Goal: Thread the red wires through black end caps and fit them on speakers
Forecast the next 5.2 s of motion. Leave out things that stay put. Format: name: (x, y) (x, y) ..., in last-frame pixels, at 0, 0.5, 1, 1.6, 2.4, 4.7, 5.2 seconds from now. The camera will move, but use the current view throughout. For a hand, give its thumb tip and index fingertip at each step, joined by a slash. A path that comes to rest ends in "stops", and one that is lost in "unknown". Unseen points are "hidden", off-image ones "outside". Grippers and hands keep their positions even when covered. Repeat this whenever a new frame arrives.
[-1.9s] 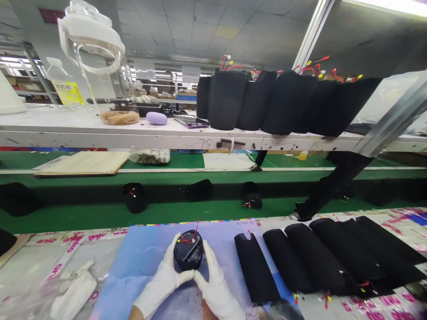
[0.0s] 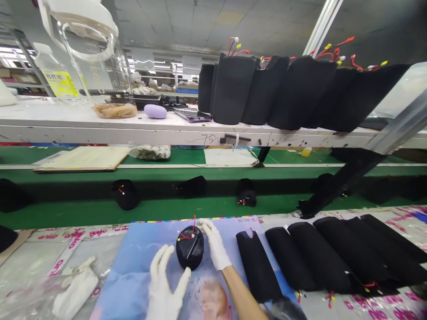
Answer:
black fabric-covered speaker with red wires: (190, 248) (194, 256) (192, 254) (194, 255) (195, 256) (131, 198) (131, 198)
black fabric-covered speaker with red wires: (258, 266) (258, 266) (258, 266) (258, 266) (258, 266) (258, 266) (233, 261)
black fabric-covered speaker with red wires: (288, 259) (288, 259) (288, 259) (288, 259) (288, 259) (288, 259) (242, 261)
black fabric-covered speaker with red wires: (318, 257) (318, 257) (318, 257) (318, 257) (318, 257) (318, 257) (264, 272)
black fabric-covered speaker with red wires: (348, 252) (348, 252) (348, 252) (348, 252) (348, 252) (347, 237) (264, 254)
left hand: (182, 265)/(173, 247) (180, 233)/(187, 226) (189, 266)/(197, 267) (189, 270)/(194, 252) (181, 244)/(186, 234) unknown
right hand: (201, 224)/(198, 223) (205, 262)/(201, 262) (204, 257)/(203, 264) (208, 261)/(202, 264) (221, 260)/(217, 247) (332, 227)/(352, 217) (276, 242)/(278, 238)

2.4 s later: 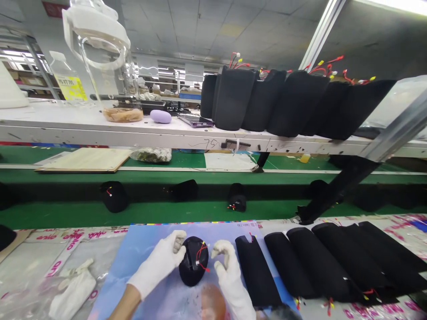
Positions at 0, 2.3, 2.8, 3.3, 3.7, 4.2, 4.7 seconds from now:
black fabric-covered speaker with red wires: (193, 260) (131, 200) stops
black fabric-covered speaker with red wires: (257, 270) (257, 270) (232, 264) (254, 279) stops
black fabric-covered speaker with red wires: (288, 265) (288, 265) (246, 264) (214, 257) stops
black fabric-covered speaker with red wires: (318, 264) (318, 264) (262, 279) hidden hidden hidden hidden
black fabric-covered speaker with red wires: (348, 259) (344, 243) (261, 260) (281, 264) (273, 263) stops
right hand: (220, 264)/(217, 250) (330, 233)/(349, 223) (275, 248)/(277, 244) (304, 244)/(295, 238) (281, 248)/(247, 228) (273, 258)/(231, 233) unknown

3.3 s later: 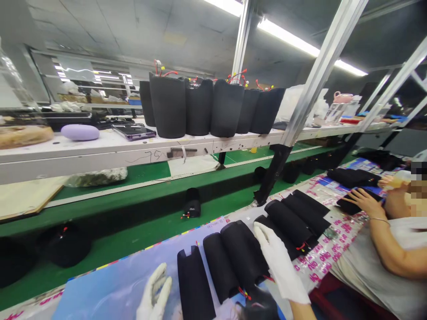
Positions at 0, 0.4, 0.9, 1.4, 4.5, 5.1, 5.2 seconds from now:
black fabric-covered speaker with red wires: (195, 284) (195, 284) (195, 284) (195, 284) (128, 307) (128, 316) (132, 297)
left hand: (166, 273)/(164, 266) (172, 284)/(152, 254) (172, 309)/(147, 251) (177, 293)/(161, 260) (100, 284)/(112, 273) (109, 289)/(122, 278) (99, 294)/(118, 282)
right hand: (256, 228)/(251, 223) (225, 249)/(194, 241) (214, 268)/(175, 255) unknown

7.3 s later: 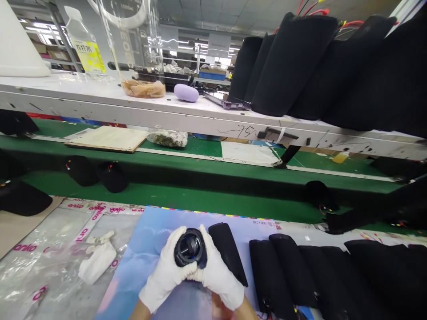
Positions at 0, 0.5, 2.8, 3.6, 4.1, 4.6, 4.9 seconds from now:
left hand: (194, 263)/(182, 231) (188, 260)/(188, 228) (197, 264)/(181, 225) (182, 256)/(185, 251) (180, 249)/(184, 250) (172, 251)/(172, 241) (171, 250)/(178, 248)
right hand: (183, 277)/(200, 226) (185, 281)/(191, 231) (203, 238)/(202, 228) (206, 266)/(199, 256) (196, 253)/(196, 257) (207, 269)/(213, 245) (197, 257)/(199, 229)

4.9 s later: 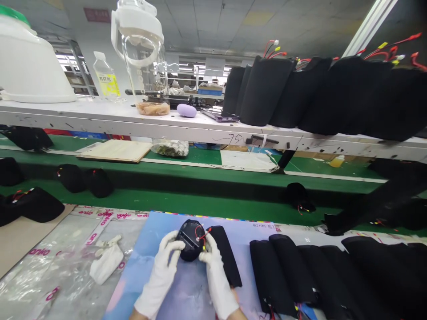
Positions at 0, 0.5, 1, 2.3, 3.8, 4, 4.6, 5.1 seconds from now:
black fabric-covered speaker with red wires: (191, 241) (190, 247) (190, 245) (183, 249) (183, 255) (186, 255) stops
left hand: (175, 248)/(182, 246) (172, 270)/(178, 267) (183, 255)/(190, 255) (168, 257)/(170, 256) (186, 271)/(175, 263) (179, 274)/(180, 271) (180, 262)/(185, 269) (181, 266)/(181, 274)
right hand: (199, 256)/(200, 231) (215, 244)/(209, 236) (194, 254)/(193, 257) (199, 252)/(192, 257) (177, 251)/(180, 240) (183, 245)/(181, 236) (205, 258)/(201, 257) (193, 269)/(197, 267)

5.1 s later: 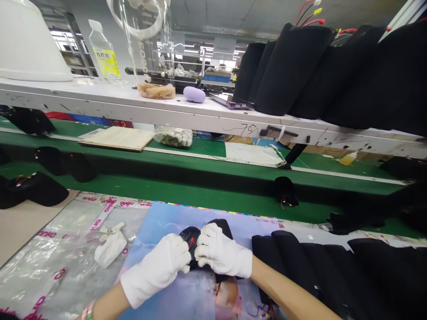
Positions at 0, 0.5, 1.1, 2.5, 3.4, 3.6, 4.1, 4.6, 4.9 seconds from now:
black fabric-covered speaker with red wires: (191, 247) (197, 258) (195, 223) (189, 189) stops
black fabric-covered speaker with red wires: (222, 238) (222, 238) (223, 249) (217, 246) (213, 247) (215, 248) (214, 251) (214, 247) (213, 242)
left hand: (183, 258)/(184, 266) (170, 259)/(166, 250) (193, 221)/(184, 198) (215, 260)/(203, 221) (199, 229)/(205, 220) (202, 232)/(208, 221) (202, 235)/(205, 222) (198, 238)/(194, 217) (209, 255)/(198, 221)
right hand: (195, 261)/(199, 260) (201, 258)/(195, 253) (224, 243)/(231, 227) (211, 272)/(214, 228) (224, 231)/(216, 222) (224, 237)/(216, 226) (227, 238)/(216, 225) (217, 243)/(223, 226) (202, 260)/(225, 228)

